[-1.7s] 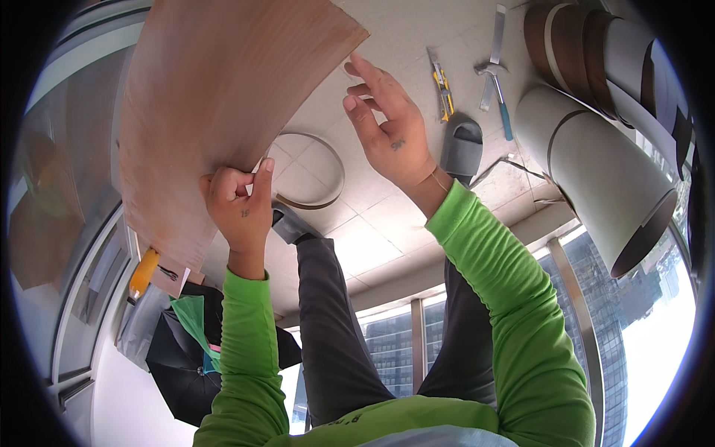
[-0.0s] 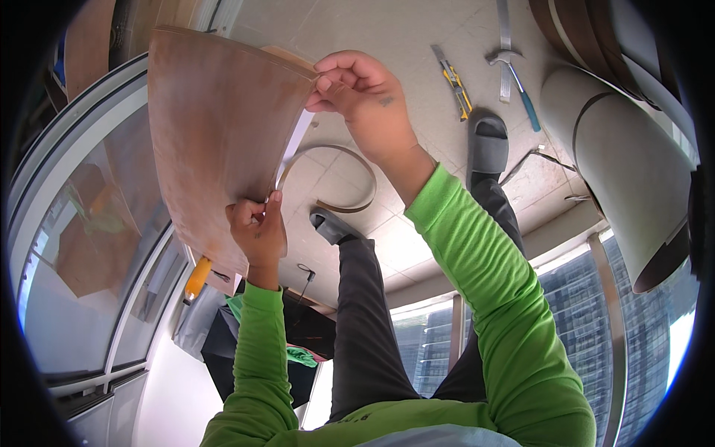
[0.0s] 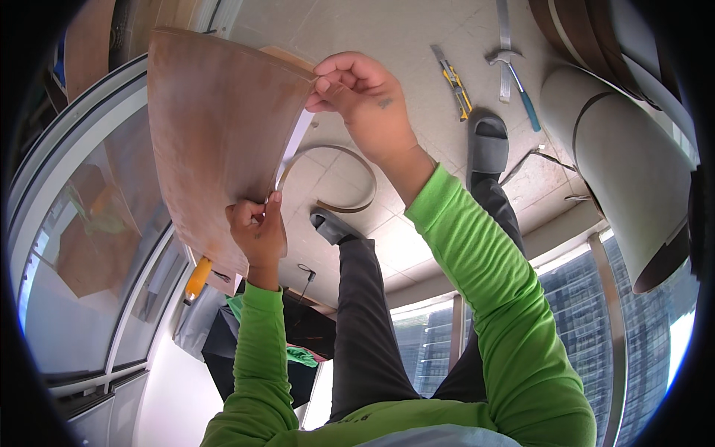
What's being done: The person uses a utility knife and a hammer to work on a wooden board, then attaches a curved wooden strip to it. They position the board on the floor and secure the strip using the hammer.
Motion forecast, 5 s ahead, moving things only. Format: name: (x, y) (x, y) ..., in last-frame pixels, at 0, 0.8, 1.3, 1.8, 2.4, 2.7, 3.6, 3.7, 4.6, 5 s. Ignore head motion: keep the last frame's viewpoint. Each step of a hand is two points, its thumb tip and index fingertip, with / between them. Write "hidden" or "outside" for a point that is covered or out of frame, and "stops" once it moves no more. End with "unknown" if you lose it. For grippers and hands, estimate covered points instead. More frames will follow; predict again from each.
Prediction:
long thin brown edge-banding strip: (318, 146) (294, 173) (276, 204) (270, 216) (270, 222) (267, 223) (259, 250) (260, 250) (252, 262) (252, 261)
left hand: (277, 195)/(266, 215) (286, 193)/(279, 205) (283, 221)/(275, 223) (272, 223)/(266, 230) (276, 218)/(269, 229) (272, 219)/(267, 231) (262, 253)/(257, 258) (262, 254)/(256, 259) (258, 267)/(246, 267) (255, 265)/(247, 266)
right hand: (320, 80)/(315, 72) (299, 123)/(240, 99) (307, 165)/(251, 136) (302, 147)/(248, 130) (290, 154)/(243, 147) (298, 148)/(247, 139) (301, 140)/(253, 131) (299, 142)/(250, 132) (301, 103)/(246, 71) (302, 96)/(244, 70)

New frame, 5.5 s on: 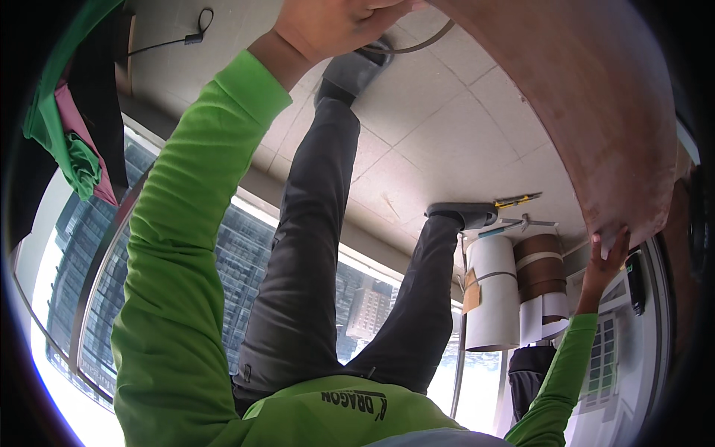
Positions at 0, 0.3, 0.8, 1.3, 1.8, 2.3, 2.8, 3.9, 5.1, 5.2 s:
long thin brown edge-banding strip: (449, 25) (451, 22) (450, 23) (505, 86) (493, 66) (493, 67) (495, 73) (432, 92) stops
left hand: (409, 4)/outside (408, 3)/outside outside (493, 46)/(487, 53) (458, 3)/(457, 18) outside/(451, 15) outside/(454, 9) (475, 115)/(476, 114) (598, 119)/(625, 96) (596, 115)/(624, 93)
right hand: (597, 235)/(624, 225) (597, 235)/(623, 226) (596, 235)/(623, 225) (594, 233)/(621, 223) (594, 234)/(622, 224) (594, 234)/(622, 224) (595, 235)/(621, 225) (604, 239)/(624, 243) (572, 204)/(549, 171) (579, 224)/(565, 195)

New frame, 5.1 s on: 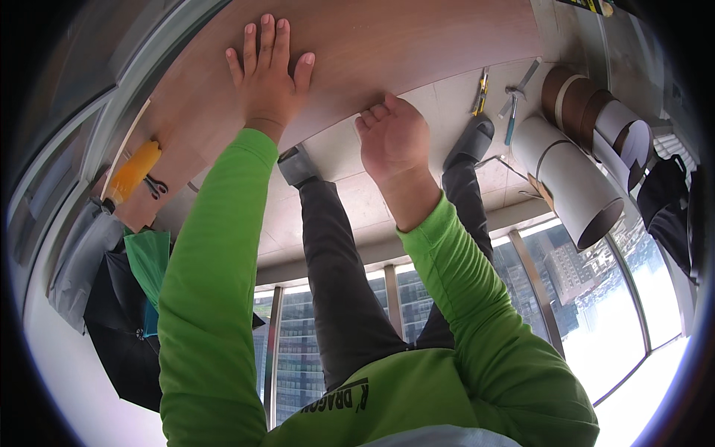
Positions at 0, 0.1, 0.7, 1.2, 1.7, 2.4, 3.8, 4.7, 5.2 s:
right hand: (392, 95)/(379, 95) (437, 80)/(422, 75) (533, 62)/(528, 53) (533, 43)/(526, 46) outside (523, 91)/(518, 100) (508, 50)/(499, 43) (517, 42)/(502, 29) (509, 38)/(502, 49)

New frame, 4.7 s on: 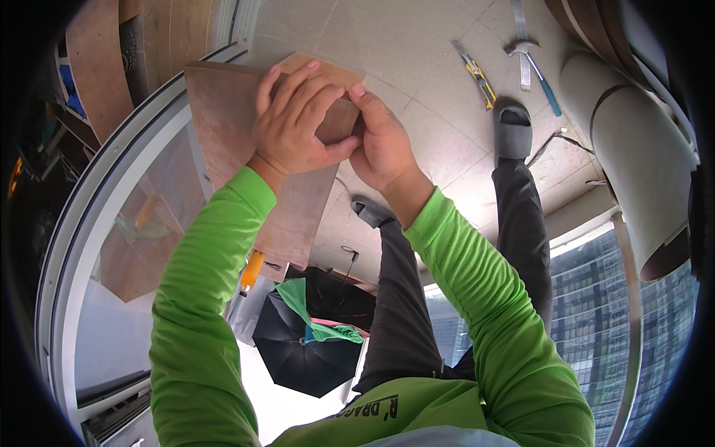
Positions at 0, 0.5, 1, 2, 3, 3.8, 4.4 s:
claw hammer with teal handle: (540, 76) (540, 76) (540, 76) (540, 76) (540, 76) (544, 76) (535, 98)
left hand: (352, 128)/(341, 90) (343, 124)/(339, 85) (351, 131)/(340, 85) (357, 126)/(349, 85) (356, 128)/(343, 87) (346, 124)/(314, 66) (288, 112)/(233, 102)
right hand: (354, 92)/(336, 90) (336, 107)/(348, 122) (358, 97)/(336, 98) (371, 100)/(355, 100) (366, 100)/(360, 92) (547, 85)/(552, 77) (530, 85)/(527, 87)

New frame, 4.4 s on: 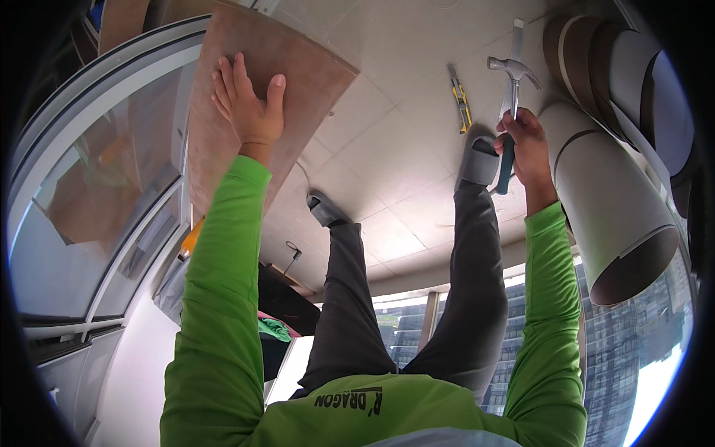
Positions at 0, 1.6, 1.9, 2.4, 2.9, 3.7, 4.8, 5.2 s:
claw hammer with teal handle: (511, 121) (435, 99) (439, 109) (360, 173) (327, 152) (334, 135) (433, 268) (441, 264)
left hand: (286, 72)/(241, 49) (302, 78)/(254, 52) (302, 76)/(253, 50) (329, 101)/(314, 50) (339, 110)/(343, 61) (339, 109)/(343, 60) (348, 82)/(352, 75) (332, 84)/(343, 71)
right hand: (509, 113)/(505, 114) (444, 95)/(431, 76) (444, 104)/(432, 95) (388, 152)/(372, 155) (361, 139)/(348, 141) (366, 127)/(355, 131) (432, 248)/(421, 253) (433, 243)/(422, 247)

